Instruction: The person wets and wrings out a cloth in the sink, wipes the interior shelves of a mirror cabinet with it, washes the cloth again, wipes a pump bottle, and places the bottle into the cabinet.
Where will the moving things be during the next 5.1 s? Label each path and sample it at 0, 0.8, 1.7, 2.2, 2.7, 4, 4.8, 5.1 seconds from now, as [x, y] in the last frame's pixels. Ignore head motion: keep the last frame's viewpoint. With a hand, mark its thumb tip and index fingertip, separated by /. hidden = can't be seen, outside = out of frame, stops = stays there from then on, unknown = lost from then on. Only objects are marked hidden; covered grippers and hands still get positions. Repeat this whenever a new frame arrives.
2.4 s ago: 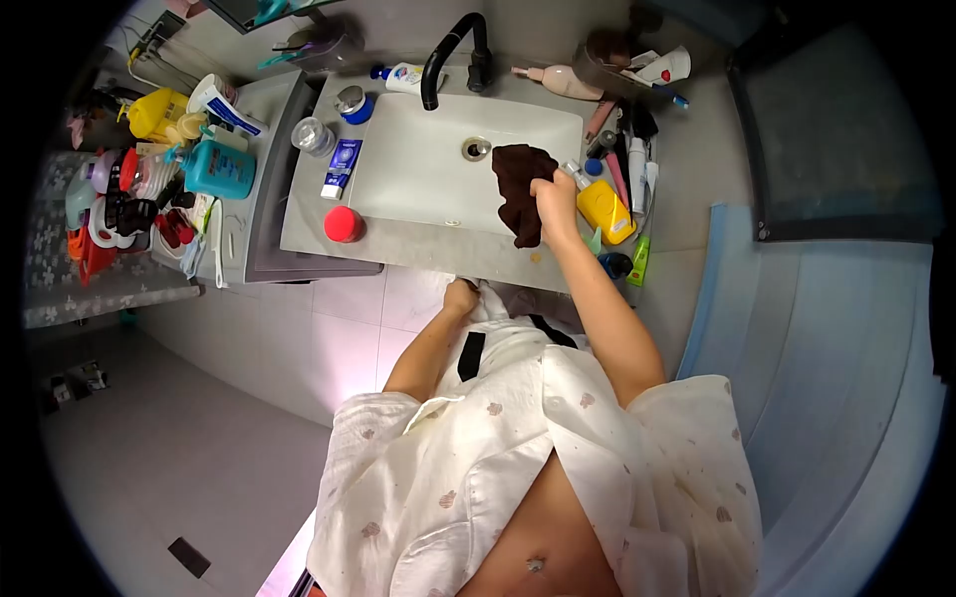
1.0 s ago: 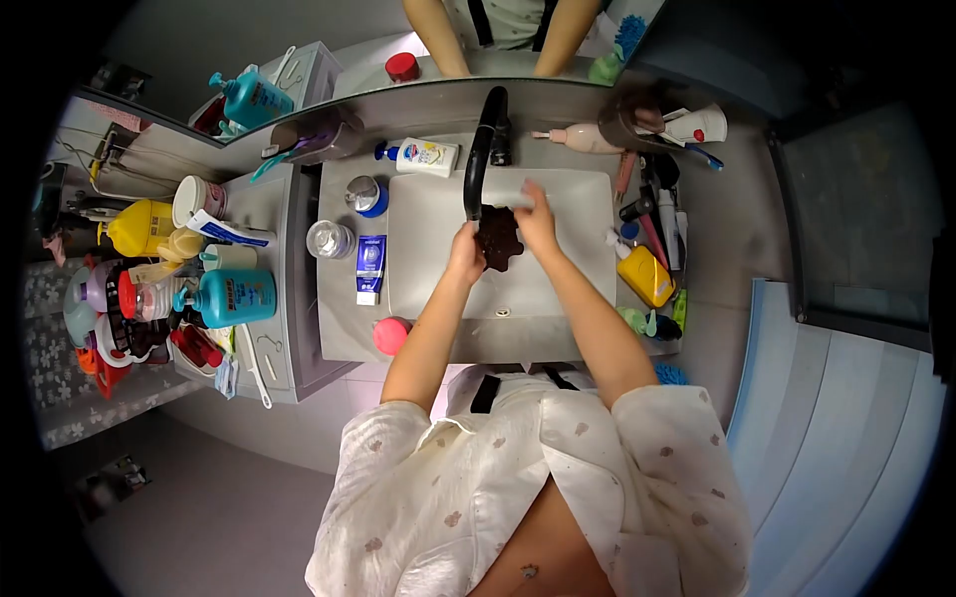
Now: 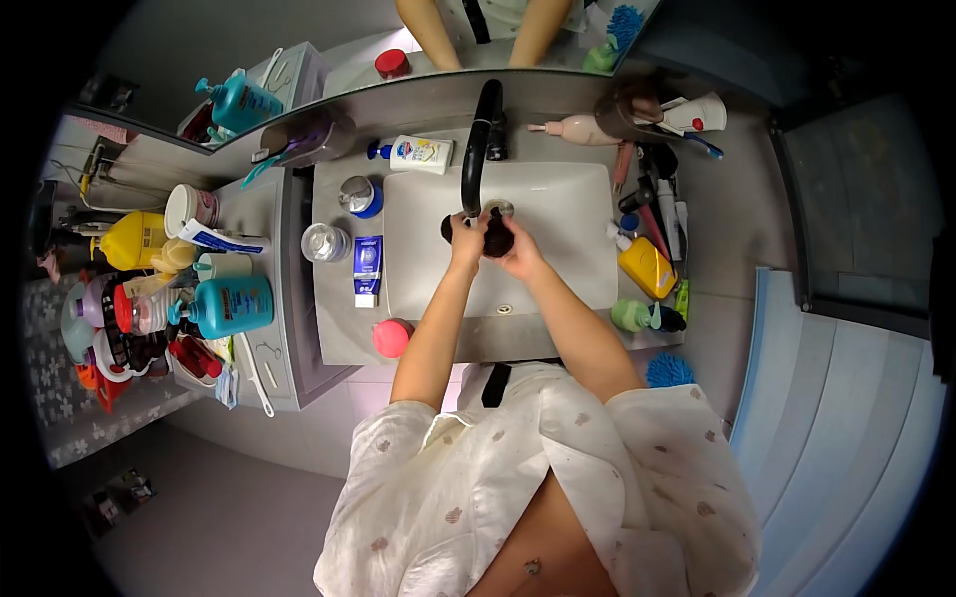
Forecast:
left hand: [482, 211]/[475, 215] [503, 229]/[491, 218] [491, 220]/[489, 227] [501, 241]/[490, 236] [468, 213]/[470, 219] [460, 229]/[470, 227] [464, 222]/[475, 220] [469, 222]/[477, 221]
right hand: [507, 212]/[484, 218] [498, 210]/[473, 219] [501, 224]/[507, 236] [517, 207]/[503, 210] [517, 208]/[509, 212] [486, 162]/[487, 159] [487, 154]/[486, 153] [486, 152]/[486, 149]

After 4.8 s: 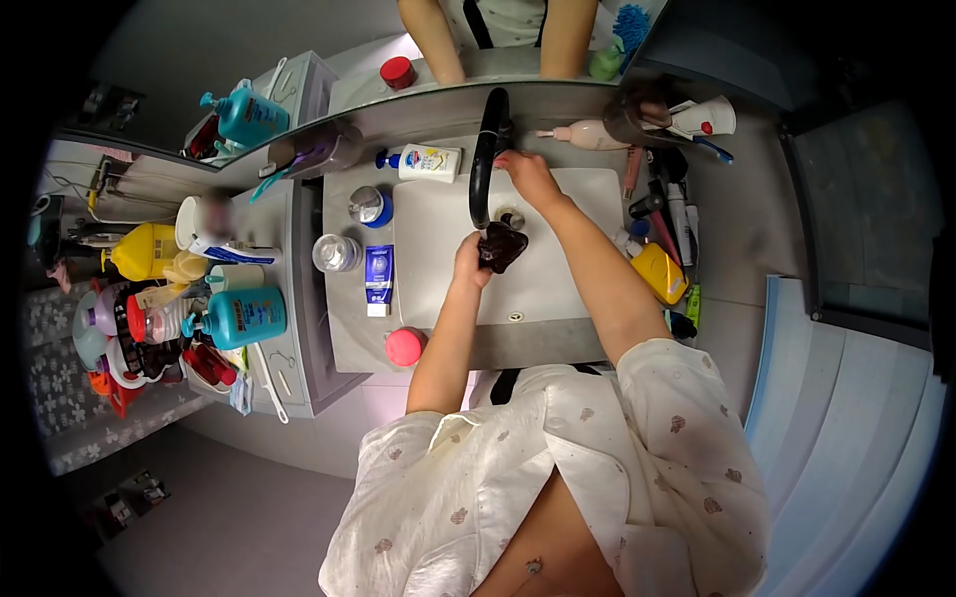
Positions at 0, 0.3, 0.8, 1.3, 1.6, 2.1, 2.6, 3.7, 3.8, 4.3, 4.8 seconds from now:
dark brown cloth: [502, 246] [505, 247] [507, 242] [494, 235] [497, 234] [491, 240] [503, 237] [516, 249] [515, 247] [521, 262] [541, 274]
left hand: [474, 229]/[486, 227] [479, 230]/[487, 229] [515, 228]/[506, 220] [495, 219]/[490, 227] [487, 216]/[495, 221] [476, 213]/[487, 219] [483, 214]/[502, 219] [520, 245]/[514, 230] [524, 240]/[519, 231] [508, 239]/[515, 242] [542, 254]/[540, 255]
right hand: [495, 162]/[494, 161] [495, 160]/[494, 157] [513, 211]/[487, 225] [500, 217]/[480, 222] [511, 217]/[496, 229] [493, 233]/[497, 223] [524, 179]/[523, 174] [522, 225]/[502, 247] [522, 229]/[506, 244] [529, 244]/[533, 254] [552, 247]/[554, 260]

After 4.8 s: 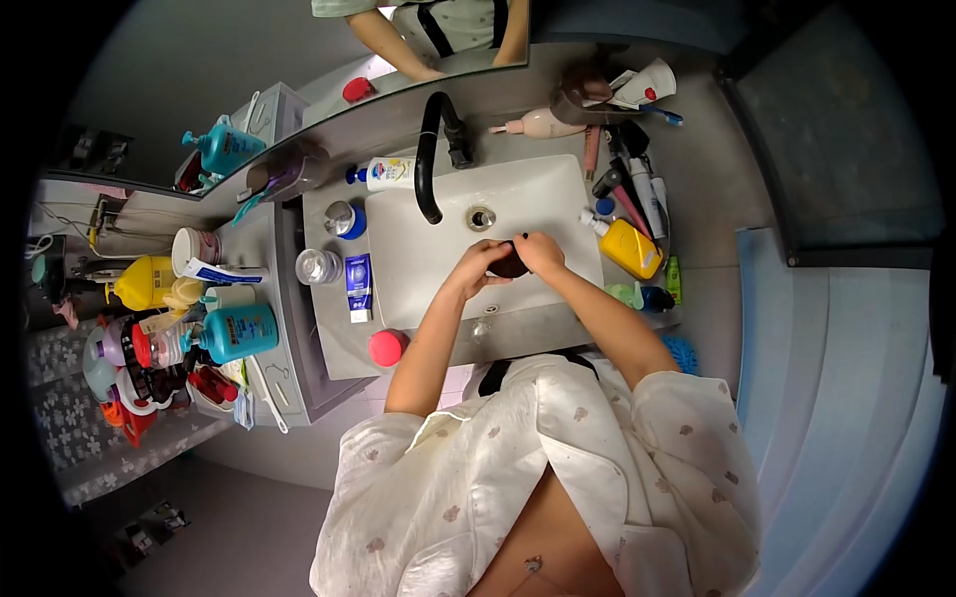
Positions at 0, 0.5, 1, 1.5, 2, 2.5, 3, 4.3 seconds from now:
dark brown cloth: [508, 263] [505, 273] [492, 275] [501, 251] [510, 244] [529, 225] [516, 275] [565, 215]
left hand: [502, 241]/[504, 244] [518, 278]/[515, 272] [505, 286]/[500, 278] [488, 247]/[482, 237] [494, 233]/[486, 225] [544, 229]/[533, 216] [502, 218]/[500, 199] [481, 222]/[472, 201]
right hand: [516, 235]/[521, 248] [494, 245]/[508, 255] [480, 257]/[499, 256] [501, 221]/[507, 229] [512, 265]/[519, 224] [505, 215]/[502, 180] [534, 205]/[492, 230] [614, 205]/[612, 193]

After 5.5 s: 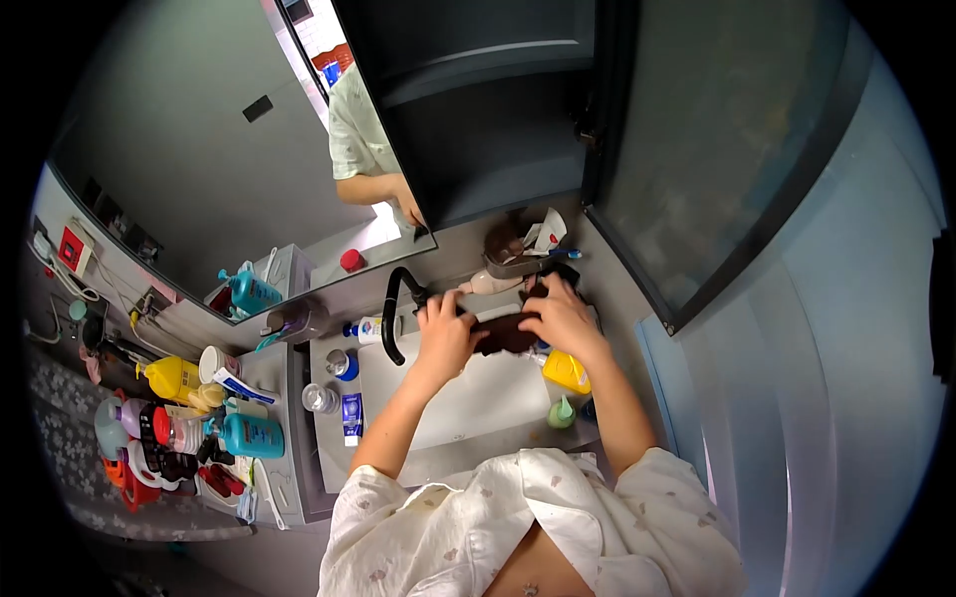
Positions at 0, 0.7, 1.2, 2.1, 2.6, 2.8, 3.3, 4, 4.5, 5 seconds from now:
dark brown cloth: [505, 331] [488, 209] [487, 186] [524, 192] [532, 184] [530, 182] [479, 205] [471, 273] [495, 203] [416, 186]
left hand: [476, 337]/[470, 322] [521, 219]/[513, 173] [502, 192]/[463, 185] [545, 212]/[560, 178] [572, 211]/[570, 160] [563, 206]/[567, 160] [475, 225]/[451, 184] [459, 233]/[471, 247] [527, 223]/[497, 201] [419, 279]/[414, 282]
right hand: [523, 328]/[525, 313] [523, 176]/[525, 166] [537, 208]/[534, 203] [553, 237]/[546, 234] [564, 240]/[560, 237] [541, 234]/[537, 231] [508, 245]/[503, 242] [485, 264]/[510, 217] [514, 198]/[491, 186] [403, 148]/[401, 128]

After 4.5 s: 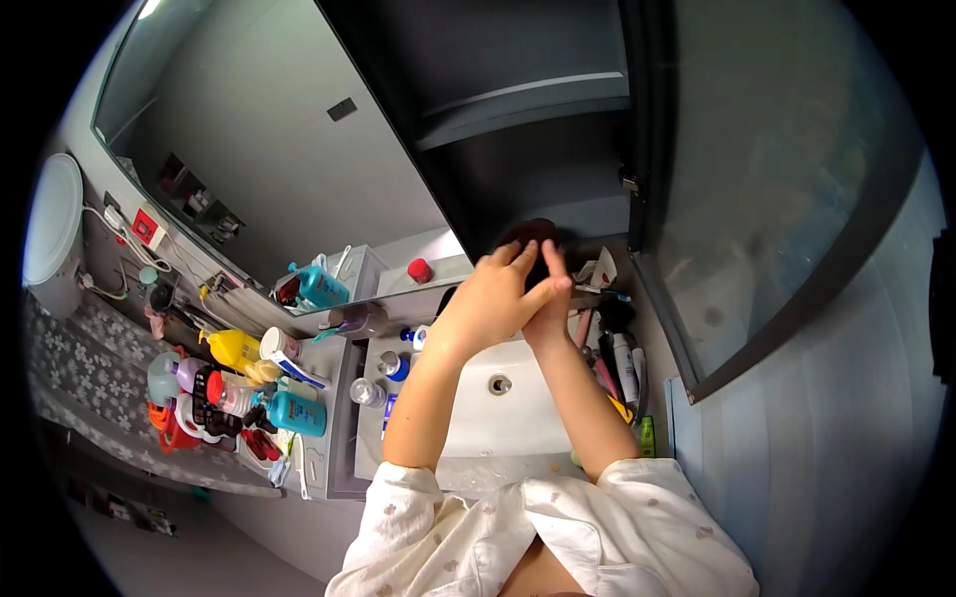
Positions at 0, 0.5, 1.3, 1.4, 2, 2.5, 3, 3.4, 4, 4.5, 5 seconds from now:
dark brown cloth: [526, 251] [456, 224] [437, 198] [448, 216] [498, 271] [545, 186] [532, 169] [543, 174] [566, 175] [577, 174] [580, 179]
left hand: [547, 278]/[527, 249] [451, 313]/[448, 313] [520, 372]/[516, 358] [521, 372]/[517, 359] [543, 362]/[547, 347] [535, 273]/[523, 240] [538, 268]/[526, 238] [532, 272]/[525, 239] stops
right hand: [547, 246]/[529, 230] [445, 187]/[447, 165] [430, 165]/[429, 174] [441, 180]/[441, 180] [521, 232]/[503, 227] [541, 135]/[550, 116] [466, 173]/[463, 147] [521, 152]/[509, 127] [557, 136]/[599, 118] [538, 153]/[573, 125] [534, 165]/[568, 143]

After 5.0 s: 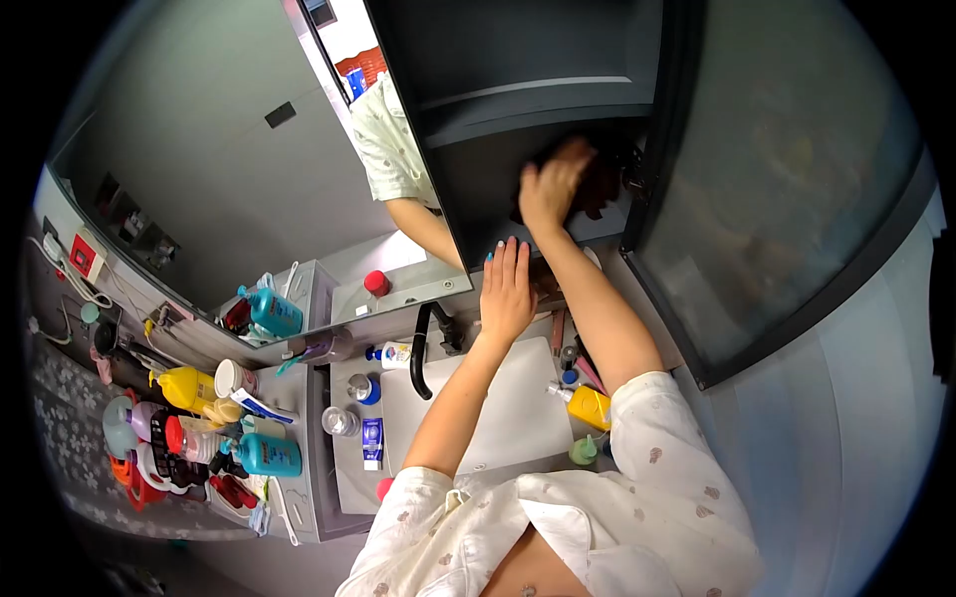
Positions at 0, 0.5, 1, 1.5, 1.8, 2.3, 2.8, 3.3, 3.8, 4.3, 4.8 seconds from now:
dark brown cloth: [572, 181] [553, 180] [510, 218] [540, 215] [625, 110] [582, 114] [535, 122] [576, 122] [524, 56] [569, 21] [463, 17]
right hand: [524, 166]/[559, 144] [517, 183]/[526, 148] [481, 181]/[526, 197] [562, 194]/[555, 170] [574, 84]/[577, 76] [516, 99]/[525, 100] [469, 106]/[489, 113] [517, 96]/[524, 95] [584, 4]/outside outside [392, 27]/outside

